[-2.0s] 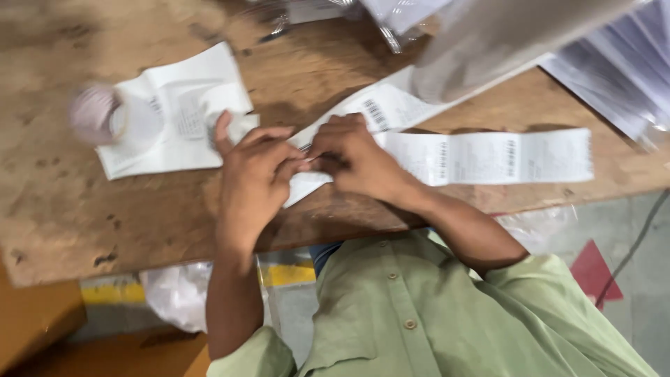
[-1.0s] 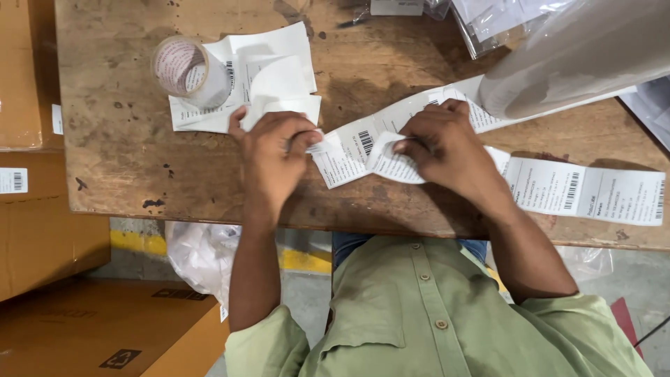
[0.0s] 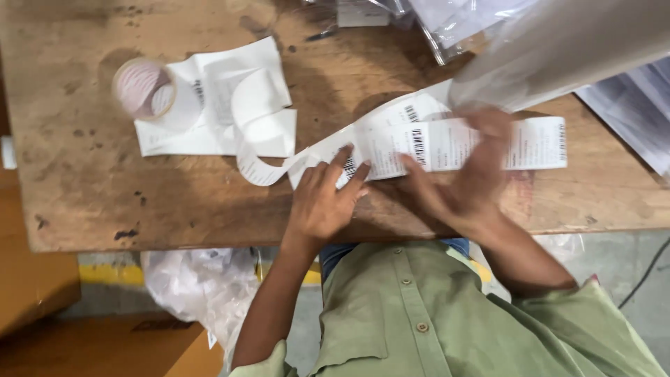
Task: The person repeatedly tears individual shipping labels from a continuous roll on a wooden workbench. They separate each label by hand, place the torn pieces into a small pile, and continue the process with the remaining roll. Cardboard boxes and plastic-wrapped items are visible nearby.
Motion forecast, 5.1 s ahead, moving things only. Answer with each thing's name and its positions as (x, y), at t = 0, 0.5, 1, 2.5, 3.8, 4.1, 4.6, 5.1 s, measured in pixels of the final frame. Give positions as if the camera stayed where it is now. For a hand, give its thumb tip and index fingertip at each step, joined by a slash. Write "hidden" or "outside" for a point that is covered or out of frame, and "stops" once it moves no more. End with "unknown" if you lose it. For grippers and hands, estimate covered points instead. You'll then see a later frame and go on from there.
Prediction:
large stretch film roll: (550, 50) (590, 70) (623, 156) (548, 74) stops
bunch of barcode label strips: (429, 145) (424, 149) (436, 130) (429, 110) stops
barcode label strip: hidden hidden hidden (267, 137) (382, 152) (401, 195) (463, 191) (488, 163)
left hand: (365, 195)/(368, 166) (395, 183)/(372, 114) (397, 180)/(369, 123) (232, 145)/(190, 117) (182, 131)/(148, 108) (324, 102)/(323, 58) (403, 124)/(418, 105) (389, 119)/(393, 112)
right hand: (397, 156)/(435, 117) (539, 107)/outside (527, 219)/(654, 173) (458, 149)/(515, 107) (431, 201)/(407, 179) (486, 270)/(451, 252) (541, 268)/(509, 235) (565, 220)/(551, 179)

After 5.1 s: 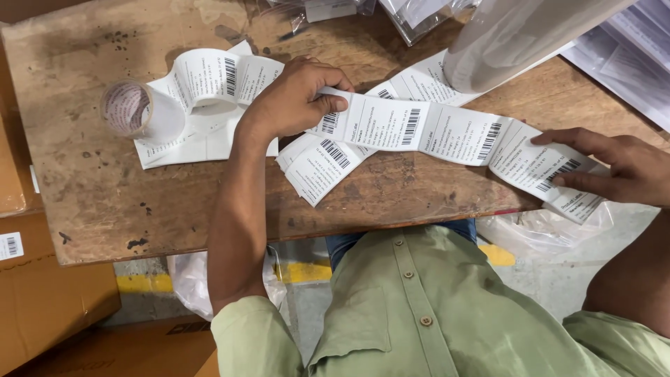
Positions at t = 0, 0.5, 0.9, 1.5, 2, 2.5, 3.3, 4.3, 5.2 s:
large stretch film roll: (518, 37) (518, 37) (518, 37) (518, 37) (518, 37) (518, 37) (518, 37) (523, 22) (651, 43)
bunch of barcode label strips: (414, 86) (414, 86) (414, 86) (414, 86) (414, 86) (414, 86) (414, 86) (396, 118) (411, 92)
barcode label strip: (461, 134) (489, 128) (496, 125) (537, 127) (515, 122) (500, 133) (419, 120) hidden hidden
long barcode label strip: (230, 76) (230, 76) (230, 76) (230, 76) (230, 76) (219, 98) (233, 132) stops
left hand: (347, 105)/(351, 97) (364, 119)/(361, 114) (361, 124)/(355, 119) (362, 132)/(363, 128) (365, 132)/(359, 130) (294, 133)/(293, 131) (285, 154)/(268, 128) (357, 173)/(330, 151) (354, 164)/(332, 152)
right hand: (557, 184)/(539, 142) (456, 134)/(451, 105) (373, 122)/(370, 110) (378, 139)/(381, 130) (366, 131)/(374, 128) (391, 135)/(395, 129) (297, 152)/(286, 145) (455, 69)/outside (553, 100)/outside

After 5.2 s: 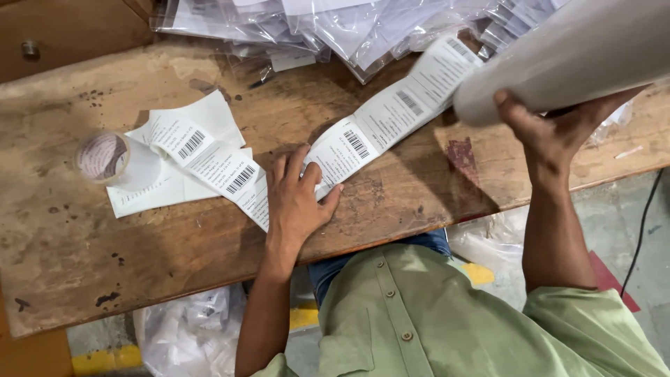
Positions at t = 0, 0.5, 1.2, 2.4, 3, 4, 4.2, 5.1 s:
large stretch film roll: (571, 63) (550, 114) (577, 112) (555, 115) stops
bunch of barcode label strips: (382, 120) (385, 119) (376, 117) (378, 157) (355, 161) (371, 141) (363, 145) (372, 181)
left hand: (337, 189)/(315, 181) (335, 190)/(328, 158) (324, 182)/(325, 151) (336, 196)/(347, 167) (336, 179)/(328, 148) (353, 171)/(356, 159) (361, 164)/(355, 155) (355, 186)/(364, 156)
right hand: (503, 115)/(634, 75) (502, 142)/(615, 103) (523, 156)/(629, 121) (426, 134)/(437, 114) (373, 199)/(369, 187) (382, 156)/(382, 144) (376, 160)/(379, 143) (387, 178)/(385, 161)

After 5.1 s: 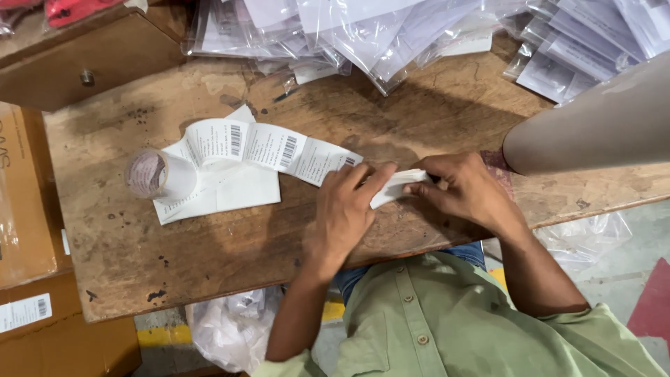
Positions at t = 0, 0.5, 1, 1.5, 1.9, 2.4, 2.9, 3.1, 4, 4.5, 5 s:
small white label roll: (160, 176) (160, 176) (160, 176) (160, 176) (160, 176) (160, 176) (160, 176) (160, 176) (162, 174) (150, 179) (146, 187)
bunch of barcode label strips: (398, 185) (432, 114) (411, 75) (427, 27) (407, 33) hidden hidden hidden hidden hidden hidden
long barcode label strip: (277, 149) (277, 149) (277, 149) (277, 149) (277, 149) (285, 100) (263, 141) (268, 160) (233, 183) (305, 225) (347, 265)
left hand: (378, 192)/(387, 162) (377, 35)/(377, 43) outside outside (364, 15)/(369, 16) (320, 118)/(306, 92) (277, 153)/(264, 119) (277, 154)/(274, 139) (189, 190)/(162, 180) (179, 192)/(163, 186) (224, 192)/(207, 172)
right hand: (409, 185)/(408, 168) (444, 119)/(457, 107) (423, 86)/(438, 75) (436, 36)/(449, 24) (406, 29)/(424, 15) (398, 72)/(409, 57) (372, 160)/(379, 121) (375, 173)/(375, 139) (329, 140)/(326, 138) (442, 201)/(450, 199) (520, 237)/(525, 230)

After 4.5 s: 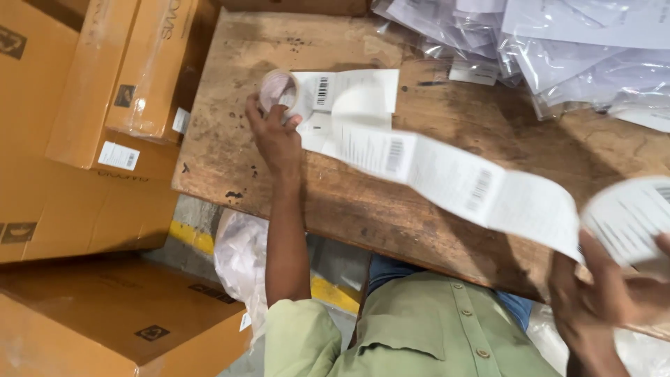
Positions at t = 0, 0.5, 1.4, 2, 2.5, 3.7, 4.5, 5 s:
small white label roll: (283, 94) (298, 95) stops
long barcode label strip: (461, 183) (525, 222) (611, 312) (635, 307) (637, 304) (572, 275) (596, 361) (599, 345)
left hand: (295, 119)/(287, 107) (362, 130)/(365, 105) (424, 213)/(416, 193) (402, 201)/(388, 189) (402, 200)/(395, 191) (421, 197)/(416, 195) (456, 222)/(450, 216) (459, 217)/(457, 218)
right hand: (558, 240)/(574, 239) (609, 316)/(620, 311) (645, 333)/outside (640, 329)/outside (647, 325)/outside (666, 327)/outside (462, 230)/(465, 210) (460, 220)/(467, 218)

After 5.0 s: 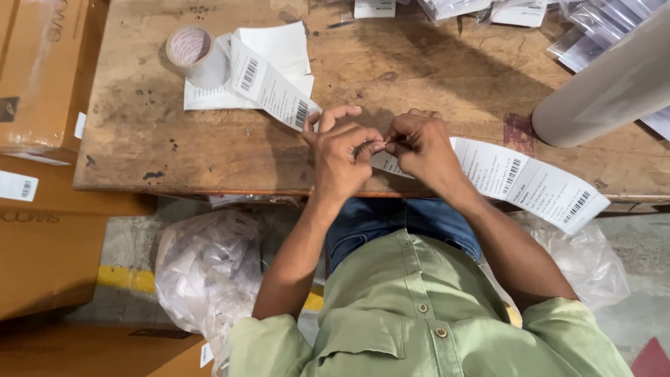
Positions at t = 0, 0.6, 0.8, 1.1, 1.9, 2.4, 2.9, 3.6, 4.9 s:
small white label roll: (198, 55) (198, 55) (198, 55) (198, 55) (198, 55) (198, 55) (198, 43) (209, 42) (209, 42)
long barcode label strip: (487, 170) (487, 175) (495, 178) (483, 182) (418, 148) (391, 101) (432, 60) (462, 182) (422, 163)
left hand: (383, 142)/(380, 142) (378, 144)/(381, 145) (385, 144)/(380, 143) (365, 133)/(362, 131) (441, 164)/(447, 157) (261, 107)/(230, 80) (211, 61)/(201, 51) (358, 91)/(370, 59) (354, 95)/(359, 89)
right hand: (386, 147)/(391, 142) (391, 147)/(395, 145) (393, 161)/(399, 146) (428, 154)/(432, 138) (366, 135)/(363, 120) (365, 91)/(362, 86) (478, 68)/(469, 70) (581, 268)/(580, 263) (540, 199)/(536, 192)

